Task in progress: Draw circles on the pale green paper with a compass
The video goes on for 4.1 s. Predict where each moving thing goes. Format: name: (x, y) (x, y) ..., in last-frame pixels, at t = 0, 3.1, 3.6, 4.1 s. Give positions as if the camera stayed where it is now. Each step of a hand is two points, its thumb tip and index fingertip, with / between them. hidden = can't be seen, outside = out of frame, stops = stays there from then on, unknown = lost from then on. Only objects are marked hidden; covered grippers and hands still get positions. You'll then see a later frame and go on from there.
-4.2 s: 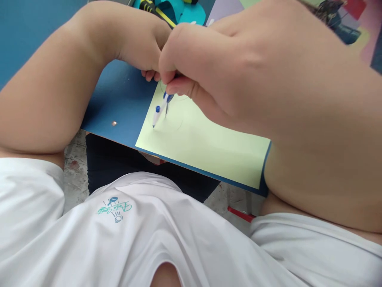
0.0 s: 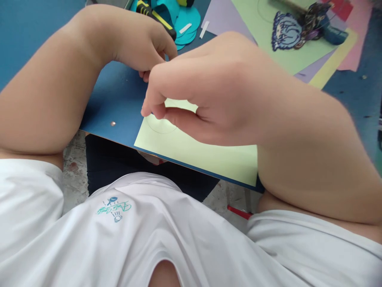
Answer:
right hand: (170, 100)/(148, 118) (141, 101)/(161, 104) (149, 101)/(165, 109) unknown

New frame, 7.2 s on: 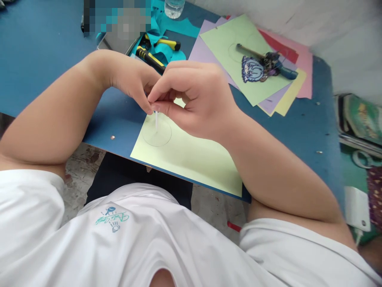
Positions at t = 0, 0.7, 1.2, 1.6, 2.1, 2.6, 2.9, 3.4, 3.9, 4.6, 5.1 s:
blue and white drawing compass: (157, 119) (151, 123) (156, 112) (179, 85) (192, 68) (192, 65) (194, 63) (200, 62) (199, 63) (198, 63) (192, 69)
right hand: (158, 101)/(153, 111) (144, 123)/(149, 107) (152, 106)/(161, 97) (176, 59)/(190, 53) (197, 28)/(211, 29) (207, 30)/(216, 22) (211, 27)/(215, 20) (216, 22)/(218, 20) (217, 22)/(217, 20) (217, 19)/(218, 20) (210, 39)/(219, 33)

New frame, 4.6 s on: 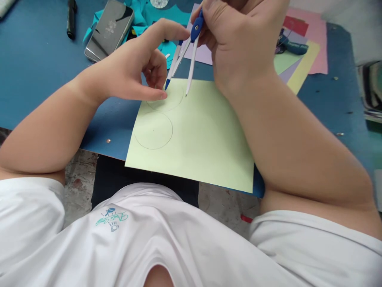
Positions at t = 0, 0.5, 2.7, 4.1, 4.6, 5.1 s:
blue and white drawing compass: (186, 53) (184, 60) (183, 51) (171, 69) (170, 71) (164, 76)
pale green paper sheet with two circles: (192, 132) (192, 132) (181, 109) (174, 122) stops
left hand: (171, 102)/(187, 39) (169, 110)/(172, 77) (142, 89)/(150, 82) (153, 96)/(150, 96) stops
right hand: (202, 2)/(202, 2) (200, 26)/(208, 17) outside (186, 36)/(184, 40) (187, 36)/(181, 42) (176, 49)/(164, 54)

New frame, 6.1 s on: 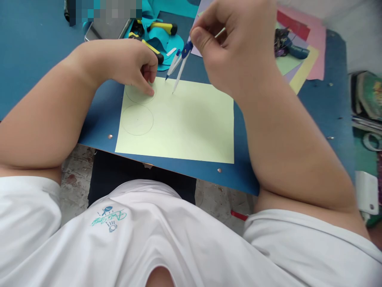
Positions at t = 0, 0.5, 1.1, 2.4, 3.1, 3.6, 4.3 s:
blue and white drawing compass: (180, 65) (175, 76) (169, 92) (175, 69) (188, 93) (187, 71) (184, 119)
left hand: (152, 92)/(147, 85) (153, 94)/(149, 86) (151, 95)/(151, 84) (149, 89)/(151, 77) stops

